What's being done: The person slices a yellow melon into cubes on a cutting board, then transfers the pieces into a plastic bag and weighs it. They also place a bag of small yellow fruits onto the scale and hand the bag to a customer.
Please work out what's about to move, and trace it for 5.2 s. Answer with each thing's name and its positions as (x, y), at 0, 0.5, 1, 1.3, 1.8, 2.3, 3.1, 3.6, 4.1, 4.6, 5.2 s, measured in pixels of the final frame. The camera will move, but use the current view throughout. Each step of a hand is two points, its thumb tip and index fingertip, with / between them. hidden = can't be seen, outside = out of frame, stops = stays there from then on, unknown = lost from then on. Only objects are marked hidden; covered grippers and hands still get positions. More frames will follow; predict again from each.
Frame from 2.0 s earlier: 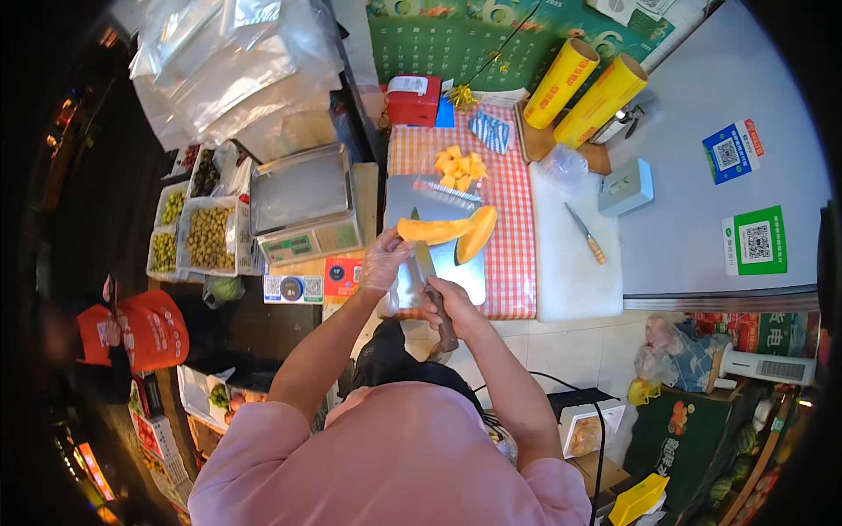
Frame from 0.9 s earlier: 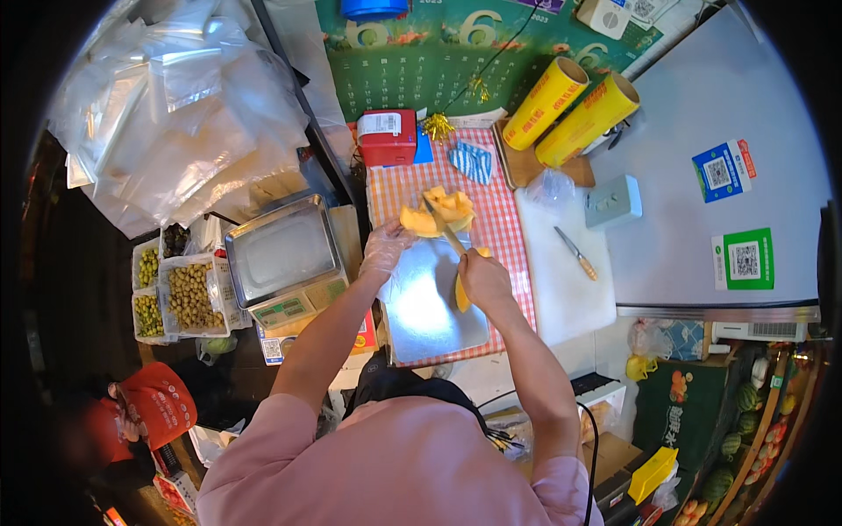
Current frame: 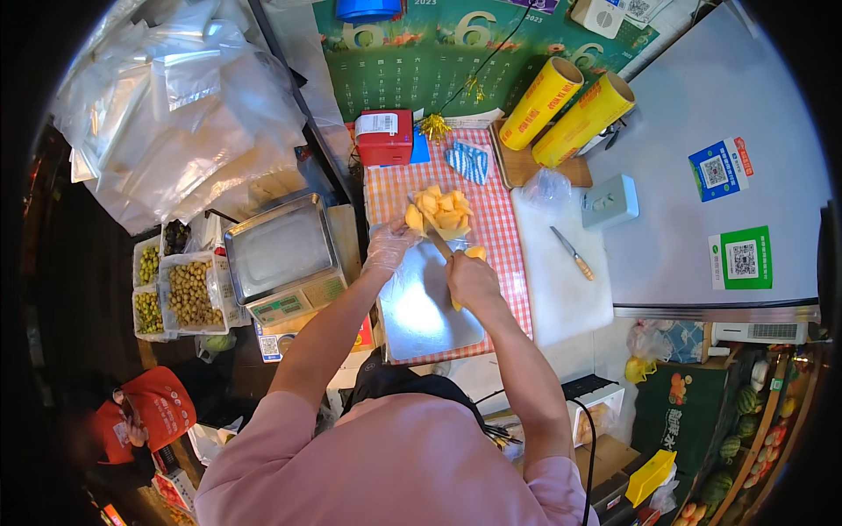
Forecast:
large knife with dark handle: (443, 246) (445, 238) (446, 223) (434, 241) (469, 228) (505, 308) (464, 322) (454, 313) (462, 340) (459, 331) (456, 308)
yellow melon slice: (426, 225) (435, 223) (432, 227) (437, 233) (422, 233) (410, 269) (417, 265) stops
yellow melon slice: (458, 284) (458, 284) (458, 284) (458, 284) (458, 284) (458, 284) (447, 316) (440, 313) (442, 315) (438, 327) (405, 353)
left hand: (417, 225)/(417, 215) (420, 227)/(419, 216) (414, 223)/(412, 216) (416, 226)/(411, 219) (400, 235)/(396, 223) (395, 299)/(385, 286) (436, 331)/(423, 319) (447, 330)/(441, 322) (457, 344)/(435, 324) (421, 307)/(432, 296) (390, 352)/(384, 342)
right hand: (452, 258)/(459, 263) (456, 263)/(462, 261) (459, 249)/(467, 253) (452, 267)/(459, 264) (477, 257)/(483, 261) (504, 327)/(505, 332) (466, 338)/(470, 343) (450, 332)/(462, 328) (466, 365)/(475, 354) (471, 354)/(479, 353) (465, 329)/(471, 328)

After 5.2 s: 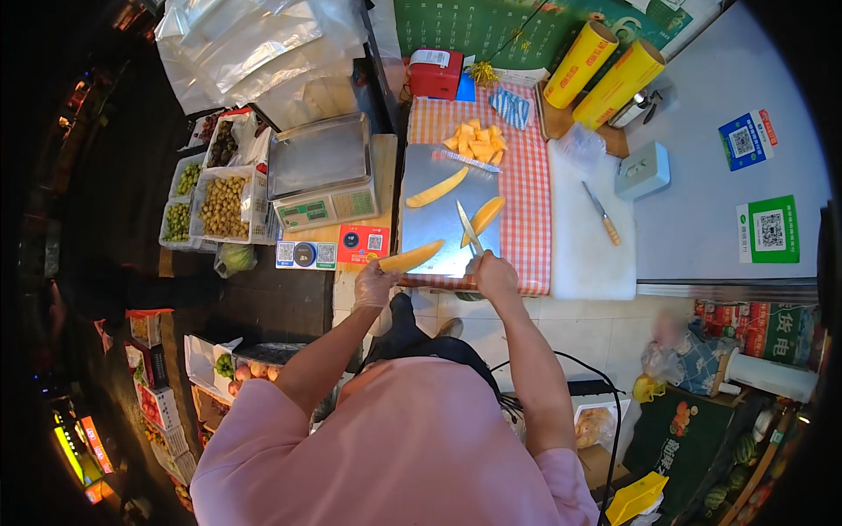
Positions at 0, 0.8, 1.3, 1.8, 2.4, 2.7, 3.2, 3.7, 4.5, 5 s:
large knife with dark handle: (474, 238) (446, 274) (442, 276) (452, 245) (492, 156) (486, 146) (474, 160) (471, 163) (489, 168) (512, 226)
yellow melon slice: (412, 258) (415, 253) (428, 238) (456, 183) (453, 136) (453, 132) (463, 136) (469, 149) (460, 156) (438, 180)
left hand: (399, 271)/(395, 260) (400, 267)/(397, 260) (412, 254)/(410, 247) (430, 197)/(430, 189) (437, 146)/(440, 140) (441, 145)/(444, 142) (453, 152)/(454, 144) (449, 153)/(453, 148) (445, 147)/(448, 145) (415, 186)/(412, 173)
right hand: (479, 259)/(485, 264) (449, 278)/(447, 289) (441, 285)/(438, 293) (458, 247)/(449, 262) (498, 176)/(505, 183) (490, 178)/(497, 183) (479, 177)/(489, 186) (479, 185)/(489, 185) (491, 178)/(488, 189) (514, 244)/(519, 256)

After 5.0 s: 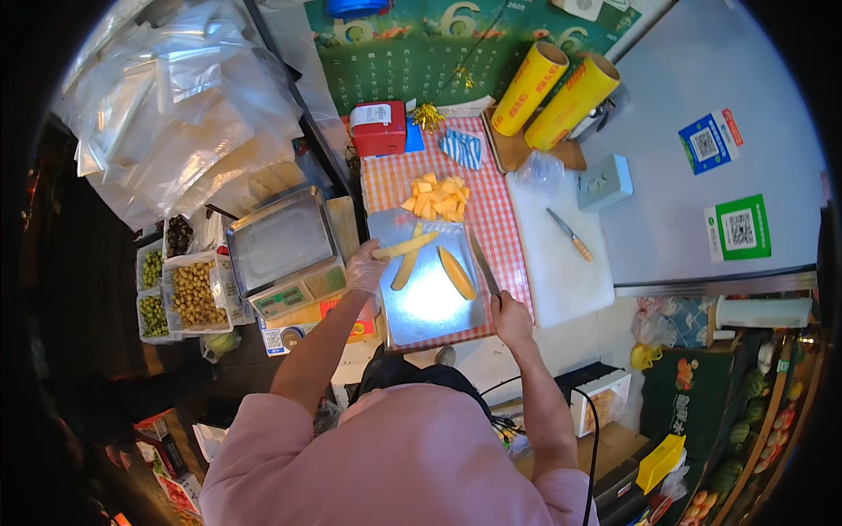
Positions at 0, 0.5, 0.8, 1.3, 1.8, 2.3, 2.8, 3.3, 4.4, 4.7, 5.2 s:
large knife with dark handle: (488, 276) (484, 294) (488, 307) (472, 301) (454, 315) (443, 337) (466, 300) (451, 235) (452, 222) (463, 287) (421, 294)
yellow melon slice: (457, 272) (449, 281) (446, 294) (439, 298) (435, 299) (436, 300) (429, 227) (414, 210) (418, 209) (414, 246) (430, 254)
left hand: (384, 254)/(377, 241) (433, 270)/(437, 256) (430, 301)/(428, 287) (423, 311)/(414, 298) (421, 311)/(414, 299) (420, 312)/(412, 297) (410, 234)/(410, 223) (402, 212)/(405, 206) (403, 208)/(403, 205) (401, 263)/(393, 250) (429, 269)/(417, 247)
right hand: (495, 294)/(501, 302) (494, 313)/(500, 316) (492, 315)/(492, 320) (476, 308)/(473, 314) (460, 322)/(458, 332) (447, 344)/(445, 355) (471, 304)/(471, 313) (461, 244)/(467, 249) (463, 237)/(467, 244) (475, 298)/(478, 310) (427, 309)/(425, 316)

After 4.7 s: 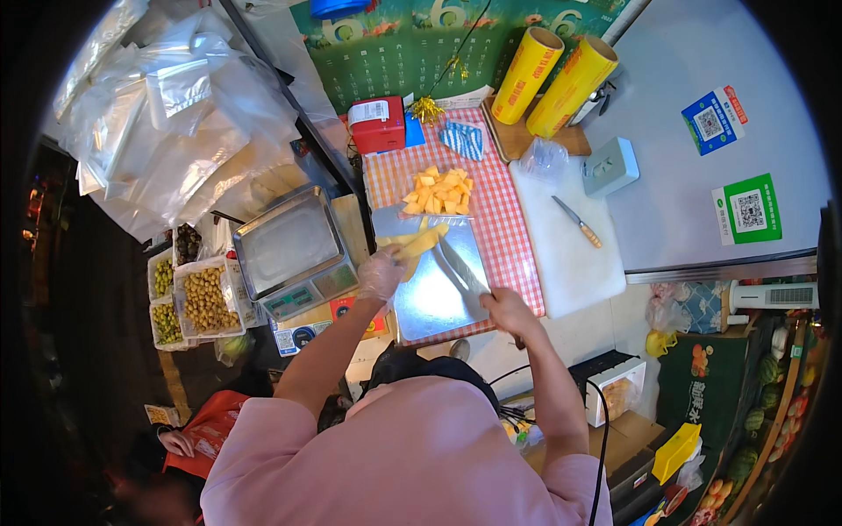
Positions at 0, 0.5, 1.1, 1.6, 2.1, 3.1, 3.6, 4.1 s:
large knife with dark handle: (471, 281) (426, 288) (514, 445) (549, 414) (500, 304) (461, 189) (467, 196) (489, 255)
yellow melon slice: (421, 242) (433, 247) (566, 436) hidden hidden hidden hidden hidden
clear tray of melon cubes: (439, 193) (439, 193) (439, 193) (439, 193) (439, 193) (415, 222) (415, 226) (405, 232)
left hand: (408, 260)/(400, 247) (437, 264)/(424, 242) (554, 439)/(568, 420) (552, 395)/(555, 373) (395, 195)/(387, 193) (369, 231)/(368, 227) (370, 234)/(369, 233) (386, 268)/(387, 265)
right hand: (484, 292)/(487, 304) (436, 304)/(435, 311) (527, 447)/(516, 446) (561, 420)/(557, 419) (502, 305)/(494, 315) (486, 194)/(481, 195) (495, 203)/(490, 199) (508, 279)/(506, 262)

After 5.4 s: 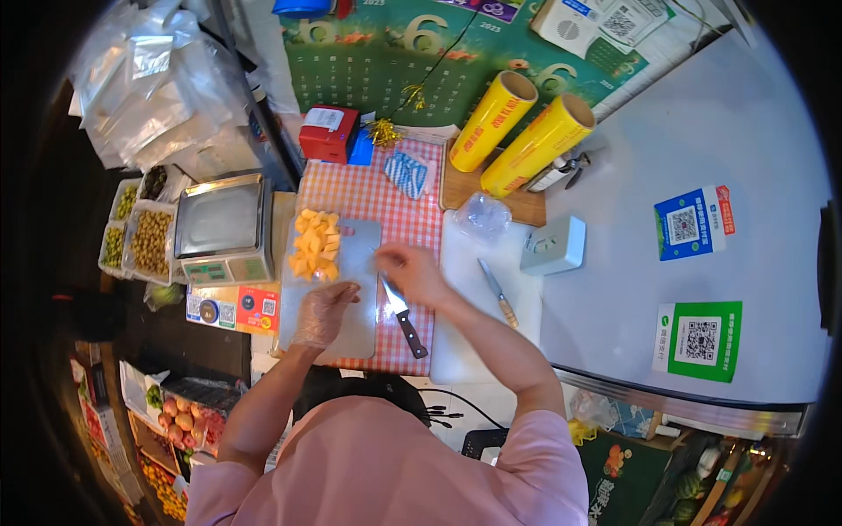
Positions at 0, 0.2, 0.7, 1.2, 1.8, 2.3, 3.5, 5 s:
left hand: (354, 291)/(356, 288) (342, 300)/(342, 302) (322, 312)/(322, 312) (324, 313)/(324, 313) (326, 317)/(328, 318) (368, 286)/(370, 284) (303, 318)/(303, 314) (355, 299)/(354, 300)
right hand: (383, 260)/(382, 255) (497, 210)/(497, 212) (490, 215)/(490, 213) (499, 209)/(499, 210) (500, 208)/(500, 207) (400, 262)/(399, 262) (352, 198)/(358, 194) (416, 236)/(422, 221)

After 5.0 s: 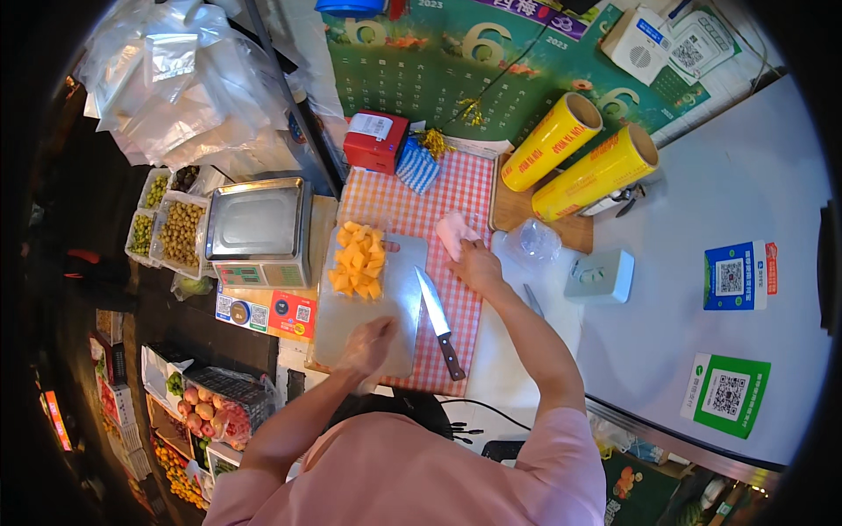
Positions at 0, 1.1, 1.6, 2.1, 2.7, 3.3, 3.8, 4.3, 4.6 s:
pink cloth: (455, 233) (467, 238) (473, 239) (473, 240) (454, 242) (454, 242) (454, 242) (454, 242) hidden
yellow cling film roll: (551, 142) (551, 142) (551, 142) (551, 142) (551, 142) (528, 165) (511, 317) (472, 347) (459, 343)
left hand: (396, 322)/(394, 322) (458, 251)/(461, 238) (473, 234)/(464, 207) (479, 237)/(467, 224) (485, 291)/(474, 273) (345, 303)/(382, 293) (447, 411)/(485, 426) (415, 378)/(415, 367) (392, 366)/(392, 373)
right hand: (460, 256)/(467, 240) (485, 343)/(487, 332) (486, 348)/(503, 324) (484, 350)/(501, 326) (533, 251)/(559, 218) (596, 149)/(605, 136) (573, 395)/(534, 314) (461, 442)/(512, 338) (438, 438)/(505, 337)

